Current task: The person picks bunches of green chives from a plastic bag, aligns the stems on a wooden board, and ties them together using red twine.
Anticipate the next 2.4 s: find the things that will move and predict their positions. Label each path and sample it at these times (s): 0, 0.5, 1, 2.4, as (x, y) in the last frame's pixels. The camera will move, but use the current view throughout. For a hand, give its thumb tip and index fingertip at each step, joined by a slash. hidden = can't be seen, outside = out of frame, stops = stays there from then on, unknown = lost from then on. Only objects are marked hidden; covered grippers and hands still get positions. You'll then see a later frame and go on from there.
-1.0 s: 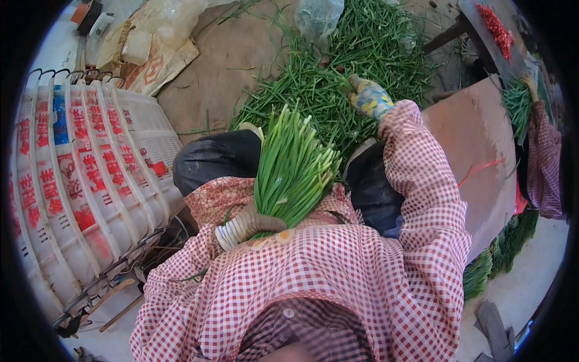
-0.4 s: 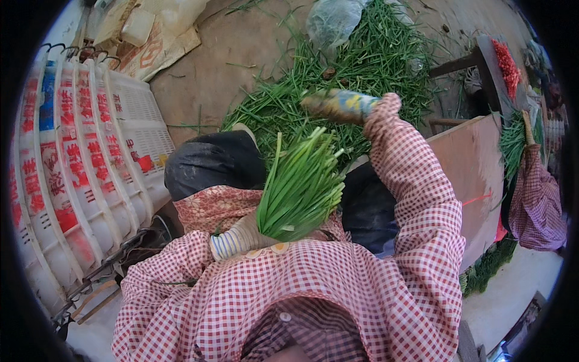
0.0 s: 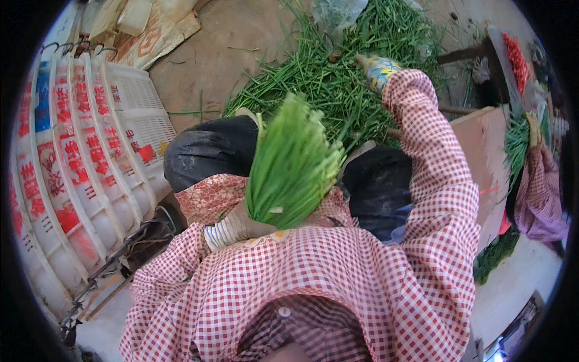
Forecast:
bunch of green chives: (289, 167) (269, 169) (327, 196) (326, 187)
left hand: (284, 225)/(292, 198) (248, 251)/(267, 195) (295, 241)/(304, 161) (333, 218)/(342, 135)
right hand: (365, 85)/(357, 66) (315, 107)/(295, 106) (371, 115)/(342, 99) (397, 135)/(354, 122)

